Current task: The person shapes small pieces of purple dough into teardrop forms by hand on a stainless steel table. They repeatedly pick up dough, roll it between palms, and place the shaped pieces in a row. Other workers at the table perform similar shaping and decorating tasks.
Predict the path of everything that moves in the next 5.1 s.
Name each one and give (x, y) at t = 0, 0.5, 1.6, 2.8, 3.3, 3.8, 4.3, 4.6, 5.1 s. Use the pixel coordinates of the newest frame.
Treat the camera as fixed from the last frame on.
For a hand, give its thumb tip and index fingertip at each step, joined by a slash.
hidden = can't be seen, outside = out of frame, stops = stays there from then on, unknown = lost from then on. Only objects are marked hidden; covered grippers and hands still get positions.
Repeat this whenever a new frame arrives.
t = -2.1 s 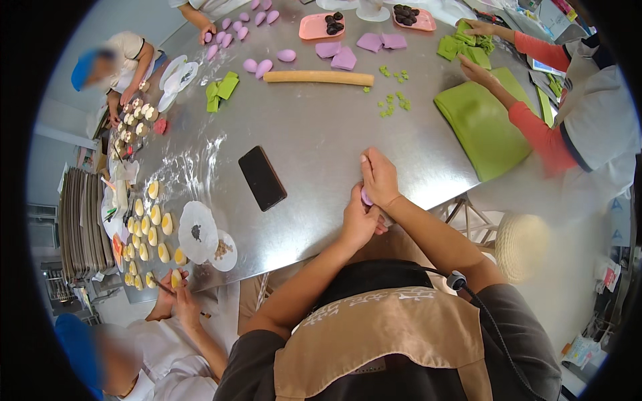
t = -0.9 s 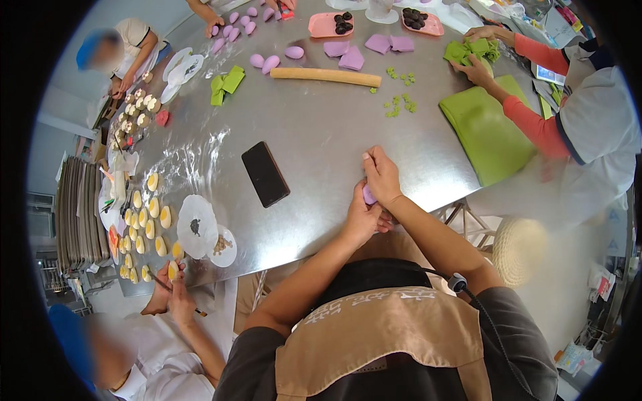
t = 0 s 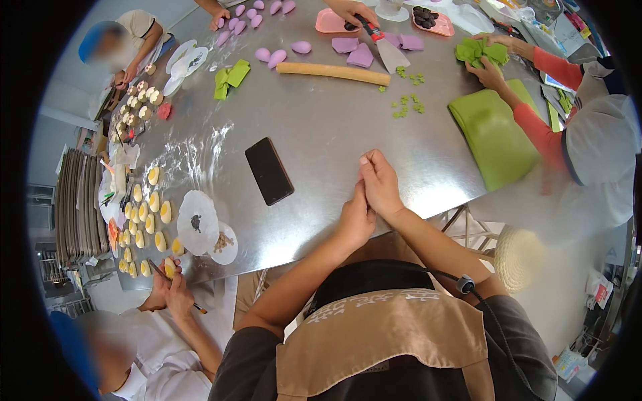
purple dough teardrop: hidden hidden hidden (376, 207) (365, 200) stops
wooden rolling pin: (334, 71) (334, 71) (334, 71) (334, 71) (334, 71) (329, 72) (324, 86) stops
tiny green dough scrap: (382, 88) (382, 88) (382, 88) (382, 88) (382, 88) (382, 88) (380, 96) (378, 100) (376, 107)
left hand: (373, 201)/(365, 174) (369, 164)/(359, 149) (360, 149)/(353, 128) (377, 206)/(376, 188) (369, 169)/(364, 151) (349, 92)/(359, 79) (338, 106)/(351, 95) (339, 103)/(348, 89) (344, 108)/(350, 98)
right hand: (361, 159)/(361, 163) (398, 151)/(401, 148) (401, 167)/(402, 166) (400, 168)/(402, 168) (380, 134)/(379, 126) (386, 122)/(382, 112) (382, 112)/(378, 93) (369, 101)/(363, 96) (376, 108)/(375, 105)

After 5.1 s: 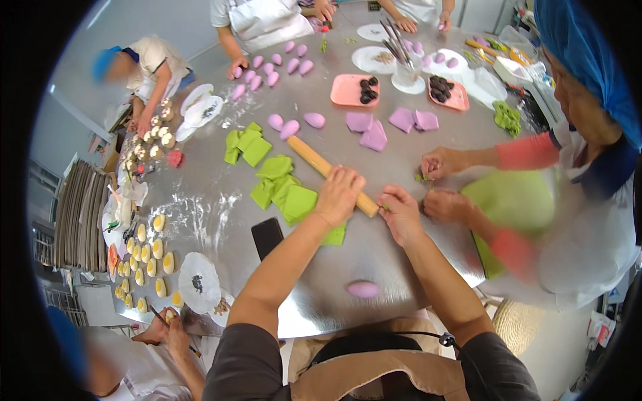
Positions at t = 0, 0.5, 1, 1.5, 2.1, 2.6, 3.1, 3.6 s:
purple dough teardrop: (362, 289) (362, 289) (362, 289) (371, 287) (380, 284) (381, 280) (379, 286) hidden
left hand: (352, 193)/(360, 184) (357, 199)/(366, 180) (366, 258)/(367, 239) (380, 302)/(385, 282) (384, 270)/(385, 250) (378, 263)/(382, 274) (363, 256)/(387, 276) (390, 274)/(387, 271)
right hand: (384, 196)/(383, 192) (355, 71)/(360, 72) (412, 238)/(409, 233) (409, 259)/(410, 256) (411, 256)/(410, 252) (402, 256)/(388, 243) (408, 245)/(379, 238) (410, 255)/(404, 244)

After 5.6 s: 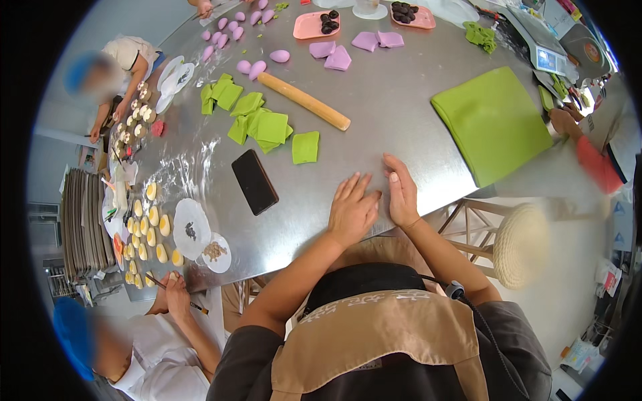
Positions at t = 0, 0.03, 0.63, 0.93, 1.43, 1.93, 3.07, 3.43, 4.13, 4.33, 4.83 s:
purple dough teardrop: hidden hidden (356, 199) (364, 198) (352, 139) (289, 66) stops
purple dough piece: (322, 49) (322, 49) (322, 49) (322, 49) (322, 49) (322, 49) (323, 60) (349, 70) (363, 201) (358, 209) (345, 220)
left hand: (374, 201)/(377, 187) (374, 199)/(378, 185) (329, 198)/(331, 179) (368, 206)/(359, 178) (322, 199)/(315, 186) (326, 201)/(316, 185) (326, 200)/(316, 183) (324, 197)/(317, 182) (354, 194)/(361, 190) (358, 206)/(360, 195) (343, 214)/(333, 201)
right hand: (393, 174)/(387, 158) (392, 173)/(386, 158) (366, 200)/(368, 175) (369, 213)/(365, 182) (354, 150)/(355, 129) (277, 84)/(277, 69) (331, 65)/(336, 52) (358, 76)/(362, 61) (369, 198)/(363, 183) (365, 201)/(362, 187) (367, 226)/(362, 217)

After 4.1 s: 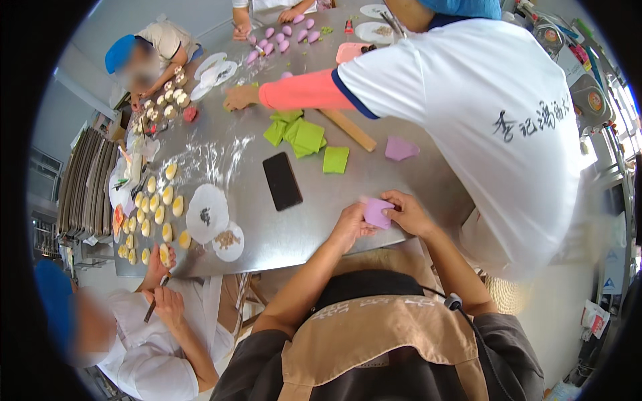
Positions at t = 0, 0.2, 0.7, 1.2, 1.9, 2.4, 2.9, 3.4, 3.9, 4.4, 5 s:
purple dough piece: (378, 213) (373, 219) (368, 221) (377, 215) (382, 217) (378, 217) (373, 217) stops
left hand: (370, 207)/(376, 205) (372, 218)/(375, 209) (361, 220)/(356, 205) (375, 218)/(379, 218) (376, 219)/(378, 211) (378, 215)/(378, 210) (374, 221)/(371, 215) (376, 218)/(369, 214) (376, 220)/(371, 213) (379, 217)/(370, 209) (376, 227)/(374, 209)
right hand: (382, 213)/(379, 199) (380, 214)/(378, 202) (383, 231)/(381, 221) (383, 213)/(383, 203) (429, 168)/(430, 167) (373, 186)/(373, 188) (368, 188)/(369, 191) (366, 179)/(372, 182) (368, 178)/(370, 181) (368, 181)/(367, 188) (366, 190)/(370, 194)

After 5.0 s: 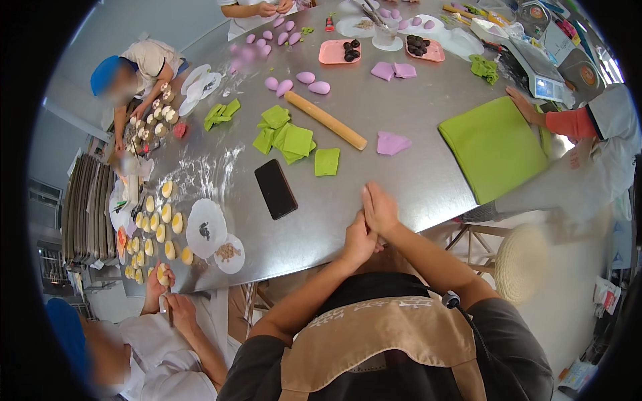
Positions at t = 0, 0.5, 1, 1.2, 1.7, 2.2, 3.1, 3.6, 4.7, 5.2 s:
right hand: (362, 189)/(367, 193) (363, 175)/(368, 181) (369, 171)/(372, 178) (364, 195)/(369, 199) (363, 179)/(368, 184) (367, 172)/(368, 180) (367, 184)/(367, 190) stops

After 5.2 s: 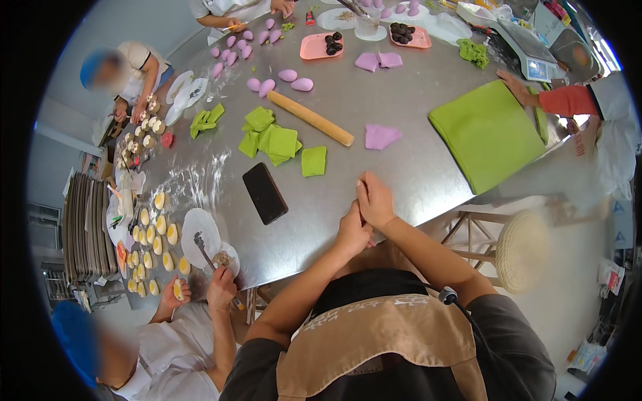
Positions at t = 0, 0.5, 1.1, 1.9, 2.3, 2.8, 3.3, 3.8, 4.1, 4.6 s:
purple dough piece: hidden (362, 210) hidden hidden hidden (370, 206) (376, 198) (382, 191) (381, 193) (379, 197)
left hand: (371, 218)/(368, 196) (373, 217)/(366, 199) (346, 171)/(337, 158) (375, 203)/(372, 198) (378, 216)/(376, 195) (370, 177)/(362, 153) (379, 169)/(370, 149) (381, 168)/(370, 146) (386, 179)/(378, 178) (381, 169)/(371, 155)
right hand: (357, 182)/(361, 183) (358, 173)/(361, 175) (353, 178)/(350, 175) (411, 188)/(409, 182) stops

